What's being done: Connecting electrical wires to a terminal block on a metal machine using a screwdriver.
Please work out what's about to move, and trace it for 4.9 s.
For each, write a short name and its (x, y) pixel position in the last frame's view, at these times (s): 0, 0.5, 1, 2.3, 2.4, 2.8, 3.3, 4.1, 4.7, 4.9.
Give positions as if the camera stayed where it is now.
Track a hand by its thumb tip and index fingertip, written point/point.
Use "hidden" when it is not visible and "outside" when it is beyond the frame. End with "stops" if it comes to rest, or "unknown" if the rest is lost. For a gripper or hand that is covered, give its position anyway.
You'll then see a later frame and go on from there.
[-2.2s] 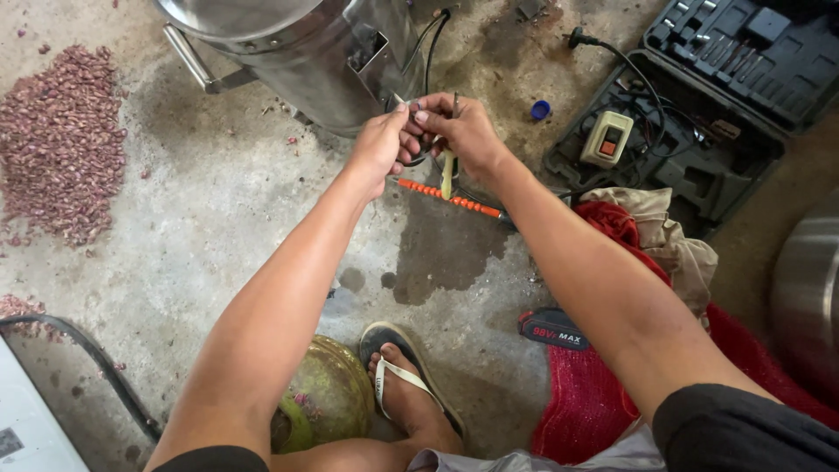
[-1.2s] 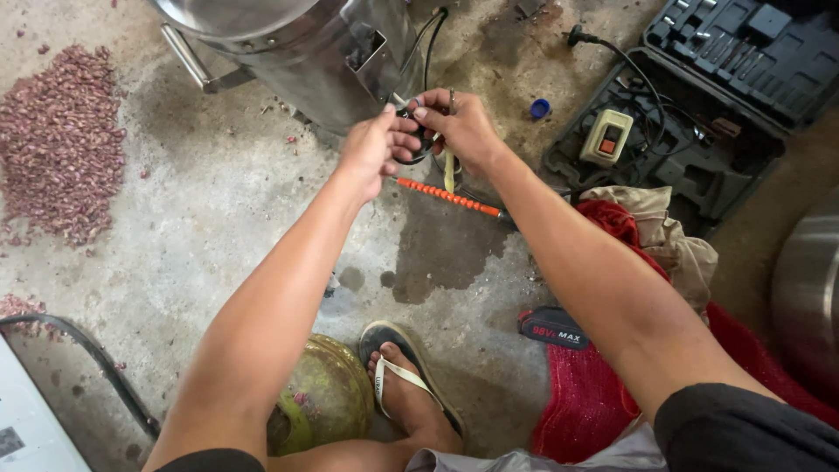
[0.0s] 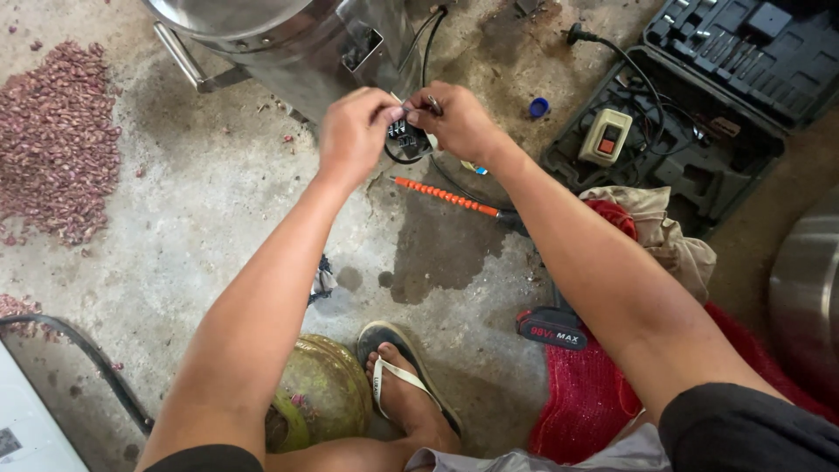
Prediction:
black switch terminal block with metal bracket: (406, 135) (410, 134) (409, 139) (411, 136) (412, 137) (407, 140) (401, 135) (384, 129) (390, 134) (393, 134)
small metal tool with yellowish handle: (452, 149) (460, 158) (458, 159) (457, 155) (457, 156) (451, 159) (443, 163) stops
black power cable with white wire ends: (416, 42) (416, 40) (413, 41) (408, 40) (408, 41) (413, 44) (402, 48) (408, 59) (427, 66) (428, 61)
left hand: (399, 109)/(396, 104) (386, 103)/(392, 112) (401, 109)/(406, 123) (409, 107)/(404, 108) (407, 111)/(403, 108) (402, 107)/(400, 106) (426, 154)/(392, 151) (396, 141)/(371, 119) (394, 154)/(383, 114) (397, 154)/(385, 125)
right hand: (407, 117)/(408, 113) (412, 115)/(409, 111) (407, 120)/(406, 117) (416, 110)/(416, 107) (415, 110)/(416, 110) (410, 121)/(409, 109) (420, 98)/(414, 100) (415, 111)/(410, 111) stops

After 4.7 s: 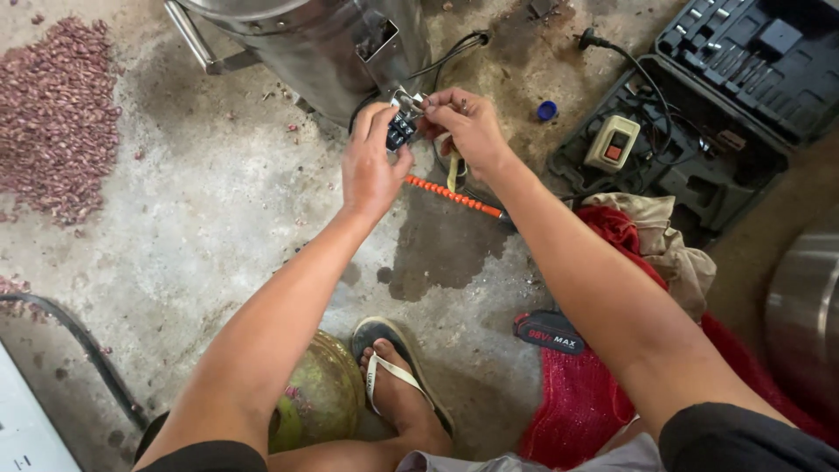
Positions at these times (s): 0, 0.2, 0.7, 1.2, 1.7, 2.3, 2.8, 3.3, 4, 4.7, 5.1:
small metal tool with yellowish handle: (454, 163) (451, 162) (461, 160) (458, 159) (462, 157) (464, 161) (463, 161) (437, 124) (433, 124) (460, 162) (461, 166)
left hand: (403, 148)/(395, 106) (405, 148)/(396, 118) (404, 150)/(398, 115) (403, 149)/(403, 113) (411, 149)/(398, 107) (412, 152)/(402, 126) (409, 153)/(392, 118) (402, 152)/(386, 126) (403, 151)/(391, 123) (419, 148)/(409, 121) (414, 160)/(403, 123)
right hand: (431, 109)/(425, 106) (429, 106)/(425, 104) (426, 107)/(416, 108) (424, 106)/(421, 114) (423, 116)/(422, 119) (421, 121)/(419, 123) (415, 122)/(418, 125) (411, 130)/(414, 131) (410, 128)/(412, 124) (426, 119)/(423, 120) (427, 126)/(421, 125)

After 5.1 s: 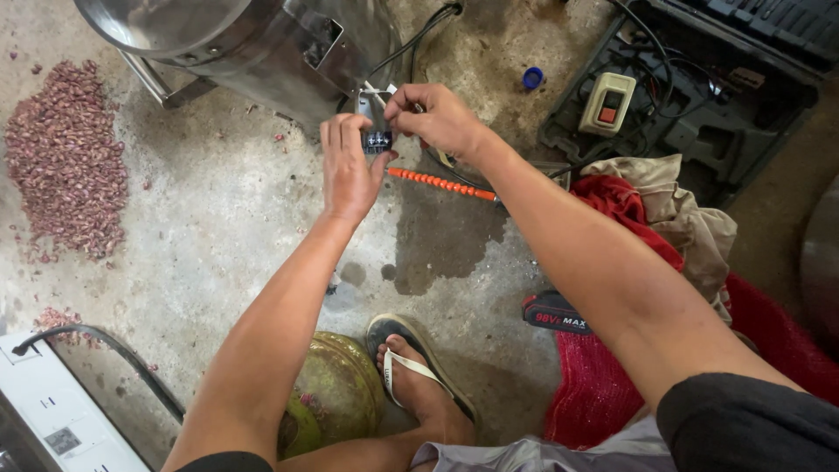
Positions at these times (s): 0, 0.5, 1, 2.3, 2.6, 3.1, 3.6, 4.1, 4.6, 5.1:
small metal tool with yellowish handle: (439, 155) (415, 117) (439, 163) (410, 134) stops

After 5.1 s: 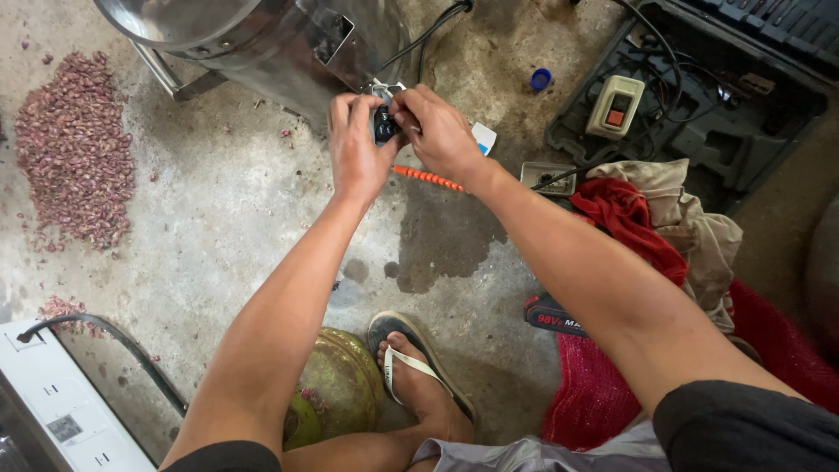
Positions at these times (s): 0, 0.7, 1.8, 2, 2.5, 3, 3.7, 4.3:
black switch terminal block with metal bracket: (384, 122) (387, 121) (394, 110) (391, 104) (386, 98) (388, 101) (387, 101) (396, 110)
small metal tool with yellowish handle: (416, 128) (421, 115) (452, 152) (430, 106) (454, 144) (425, 110) (408, 110) (404, 92)
black power cable with white wire ends: (421, 39) (419, 39) (413, 28) (414, 26) (408, 21) (409, 27) (404, 15) (411, 18)
left hand: (402, 138)/(379, 104) (404, 139)/(381, 98) (395, 103)/(399, 113) (395, 122)/(396, 129) (389, 119)/(398, 117) (391, 117)/(395, 122) (390, 95)/(388, 114) (382, 85)/(389, 107)
right hand: (398, 116)/(397, 109) (400, 109)/(399, 107) (402, 103)/(402, 103) (403, 114)/(401, 107) (405, 104)/(405, 100) (407, 111)/(406, 100) (395, 107)/(404, 102) (394, 88)/(402, 83)

